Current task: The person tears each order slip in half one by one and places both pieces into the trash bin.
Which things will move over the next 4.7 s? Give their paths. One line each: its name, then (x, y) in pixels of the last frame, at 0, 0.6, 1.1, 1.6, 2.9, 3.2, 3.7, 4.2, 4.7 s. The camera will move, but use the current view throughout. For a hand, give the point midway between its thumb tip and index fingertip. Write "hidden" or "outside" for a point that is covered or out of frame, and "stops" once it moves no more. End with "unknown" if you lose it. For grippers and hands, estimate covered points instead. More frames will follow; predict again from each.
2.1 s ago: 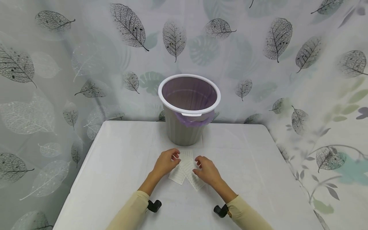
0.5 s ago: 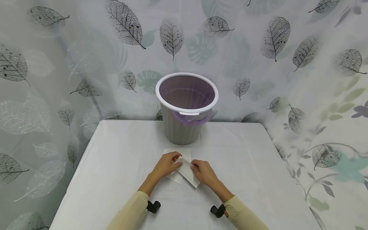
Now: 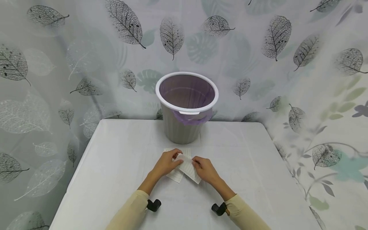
right hand: (193, 164) (190, 164) (190, 162) (190, 162) (193, 158) (193, 157) (192, 156) stops

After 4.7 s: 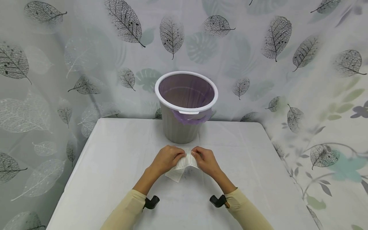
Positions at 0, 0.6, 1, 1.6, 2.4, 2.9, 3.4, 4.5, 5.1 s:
white paper order slip: (189, 161) (188, 161) (189, 161) (189, 160) (197, 158) (200, 146) (199, 128) (193, 92) hidden
left hand: (187, 156) (186, 155) (186, 155) (186, 154) (184, 151) (179, 136) (178, 116) (174, 81) (174, 87)
right hand: (193, 154) (194, 153) (195, 153) (196, 152) (200, 150) (203, 137) (203, 118) (198, 82) (194, 89)

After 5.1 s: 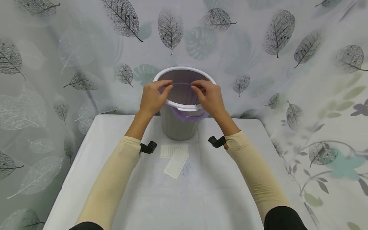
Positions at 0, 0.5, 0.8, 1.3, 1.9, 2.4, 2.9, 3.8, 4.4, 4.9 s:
left hand: (173, 84) (171, 101) (174, 123) (174, 146) (169, 163) (168, 169) (168, 170) (173, 164) (173, 158) (175, 157)
right hand: (193, 86) (192, 105) (184, 130) (183, 145) (183, 153) (182, 156) (184, 159) (184, 158) (180, 152) (178, 155)

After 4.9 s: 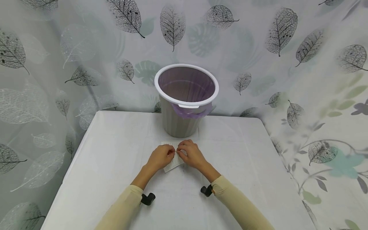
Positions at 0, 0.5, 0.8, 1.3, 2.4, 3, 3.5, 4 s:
white paper order slip: (175, 160) (176, 158) (176, 158) (177, 157) (178, 155) stops
right hand: (179, 152) (180, 151) (179, 152) (179, 150) (182, 149) (182, 147) stops

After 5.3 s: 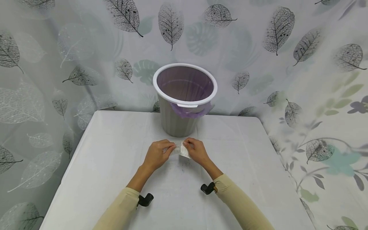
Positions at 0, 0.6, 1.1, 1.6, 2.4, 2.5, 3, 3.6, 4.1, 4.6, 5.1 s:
white paper order slip: (183, 151) (185, 150) (189, 149) (192, 138) (197, 97) (196, 95) (193, 85) (187, 90) hidden hidden hidden
left hand: (177, 147) (177, 146) (173, 140) (169, 125) (172, 91) (173, 88) (177, 78) (178, 82) (175, 87) (175, 112) (175, 130)
right hand: (185, 144) (187, 144) (190, 142) (193, 129) (200, 85) (199, 83) (194, 74) (188, 83) (186, 91) (184, 119) (181, 135)

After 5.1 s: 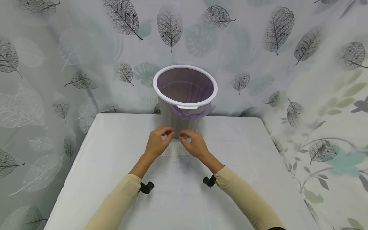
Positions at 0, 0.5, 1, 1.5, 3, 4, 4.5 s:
left hand: (175, 132) (167, 141) (167, 146) (168, 149) (180, 139) (181, 136) (181, 135)
right hand: (182, 136) (183, 144) (183, 148) (183, 151) (181, 137) (182, 135) (182, 134)

